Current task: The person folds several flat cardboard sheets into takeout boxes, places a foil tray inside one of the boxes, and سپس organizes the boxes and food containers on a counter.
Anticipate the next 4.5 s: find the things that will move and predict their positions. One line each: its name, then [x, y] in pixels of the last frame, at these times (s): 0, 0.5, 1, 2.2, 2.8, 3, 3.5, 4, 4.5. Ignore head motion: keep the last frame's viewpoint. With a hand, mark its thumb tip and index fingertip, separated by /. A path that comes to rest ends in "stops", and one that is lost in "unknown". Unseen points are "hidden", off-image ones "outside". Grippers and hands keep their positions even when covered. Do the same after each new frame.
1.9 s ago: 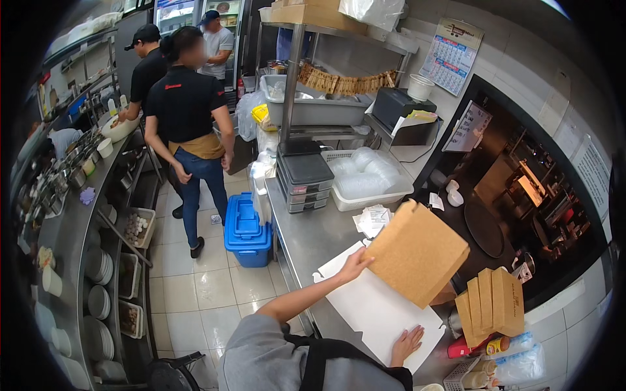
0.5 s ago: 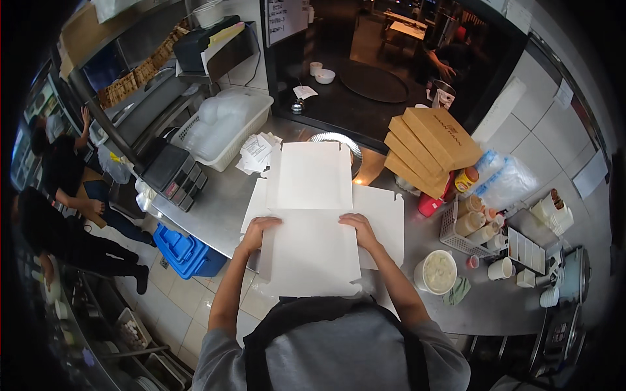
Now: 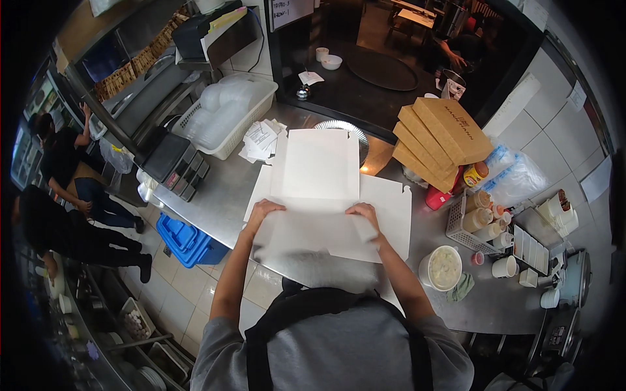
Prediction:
brown and white cardboard takeout box: [315, 203] [318, 173] [321, 174] [321, 198] [330, 175] [333, 180] stops
left hand: [279, 217]/[285, 209] [287, 200]/[277, 191] [287, 203]/[279, 197] [284, 213]/[290, 192] [292, 176]/[295, 159] [297, 239]/[304, 216] [294, 242]/[299, 223] [297, 224]/[303, 208] [296, 225]/[302, 209]
right hand: [349, 221]/[348, 212] [346, 201]/[352, 181] [321, 224]/[328, 208] [366, 234]/[362, 228] [348, 246]/[346, 237] [328, 256]/[326, 246] [327, 251]/[326, 244] [311, 243]/[309, 231] [335, 262]/[345, 246]

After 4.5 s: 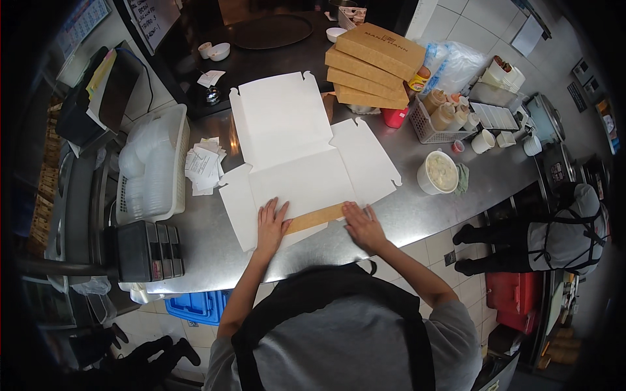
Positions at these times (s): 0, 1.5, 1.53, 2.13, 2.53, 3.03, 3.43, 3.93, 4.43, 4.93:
brown and white cardboard takeout box: [291, 161] [304, 171] [304, 172] [299, 166] [301, 175] stops
left hand: [290, 221]/[286, 203] [264, 198]/[280, 184] [264, 196]/[280, 182] [249, 174]/[242, 157] [263, 212]/[237, 199] [334, 235]/[344, 222] [340, 225]/[342, 220] [350, 216]/[348, 217] stops
right hand: [347, 228]/[346, 209] [375, 222]/[381, 199] [374, 224]/[380, 201] [372, 229]/[371, 211] [377, 230]/[376, 219] [373, 231]/[378, 224] [371, 223]/[382, 214] [369, 221]/[372, 221] [365, 221]/[367, 221] [360, 219]/[360, 218]

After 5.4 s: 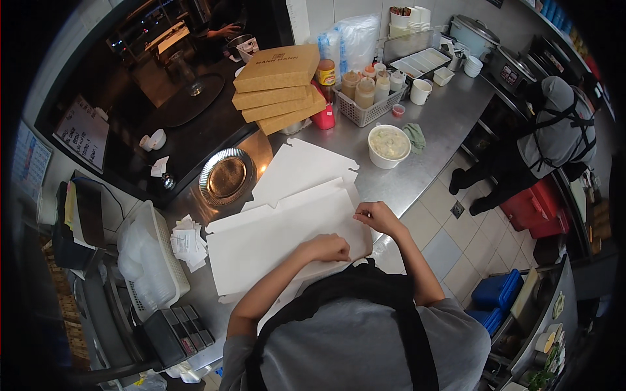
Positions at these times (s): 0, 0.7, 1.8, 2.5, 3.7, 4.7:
brown and white cardboard takeout box: [286, 244] [287, 251] [282, 252] [280, 257] [239, 199] [249, 214]
left hand: [346, 251]/[341, 248] [336, 203]/[325, 203] [330, 208]/[330, 206] [328, 209]/[327, 208] [213, 224]/[202, 223] [300, 268]/[281, 246]
right hand: [355, 218]/[359, 216] [354, 193]/[355, 197] [361, 200]/[359, 197] [353, 201]/[351, 201] [324, 244]/[299, 235] [316, 243]/[306, 237]

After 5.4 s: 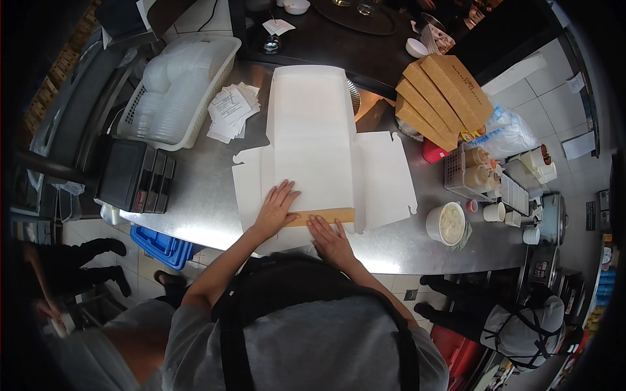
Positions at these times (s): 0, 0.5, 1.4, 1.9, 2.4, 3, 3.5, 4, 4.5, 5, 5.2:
left hand: [297, 216]/[297, 193] [273, 225]/[282, 213] [263, 226]/[261, 216] [335, 231]/[339, 224] [340, 226]/[336, 226] [337, 224]/[332, 223] [330, 230]/[325, 226] [260, 233]/[260, 222] [264, 228]/[260, 226] [271, 229]/[265, 227] [278, 229]/[273, 225]
right hand: [317, 242]/[311, 223] [370, 230]/[365, 213] [357, 225]/[360, 222] [347, 231]/[349, 227] [349, 227]/[350, 222] [358, 227]/[357, 225] [349, 227]/[349, 222] [281, 234]/[281, 222] [270, 225]/[278, 222] [285, 228]/[288, 222] [287, 233]/[289, 224]

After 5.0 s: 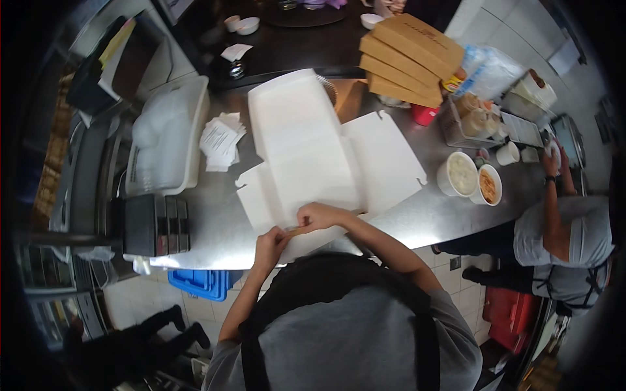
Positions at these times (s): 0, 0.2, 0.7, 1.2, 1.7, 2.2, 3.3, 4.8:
brown and white cardboard takeout box: [303, 153] [301, 152] [297, 179] [290, 177] [297, 191] [304, 195] hidden [308, 209]
round foil tray: [327, 91] [327, 91] [327, 91] [327, 91] [327, 91] [327, 91] [297, 99] [385, 147]
left hand: [289, 238]/[283, 238] [295, 236]/[289, 234] [276, 248]/[265, 248] [250, 170]/[245, 162] [255, 193]/[252, 182] [254, 177]/[258, 165] unknown
right hand: [302, 232]/[304, 227] [305, 237]/[305, 228] [315, 189]/[315, 184] [326, 146]/[332, 146] [341, 171]/[333, 157] [330, 175]/[329, 158] [307, 129]/[305, 124] [426, 158]/[419, 155]

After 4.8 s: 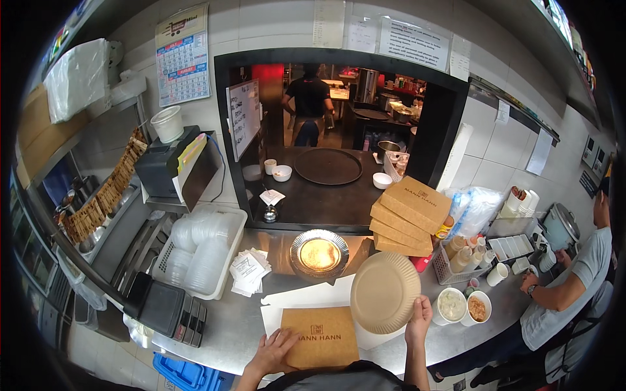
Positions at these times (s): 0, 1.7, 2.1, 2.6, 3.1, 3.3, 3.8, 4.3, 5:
brown and white cardboard takeout box: [319, 337] [323, 325] [322, 338] [324, 342] [319, 324] [317, 320] [315, 320] stops
round foil tray: [385, 292] [323, 338] hidden hidden hidden hidden hidden hidden hidden
left hand: [298, 369]/[300, 335] [286, 299]/[289, 300] [292, 323]/[290, 302] [292, 359]/[286, 345] [286, 347]/[283, 350] [286, 344]/[290, 350] [284, 348]/[289, 354] [284, 350]/[290, 351] [286, 355]/[284, 346]
right hand: [418, 298]/[412, 297] [361, 295]/[349, 293] [351, 319]/[354, 301] [355, 353]/[356, 341] [352, 342]/[352, 340] [351, 338]/[350, 340] [352, 336]/[349, 341] [353, 332]/[347, 343] [351, 344]/[362, 323]

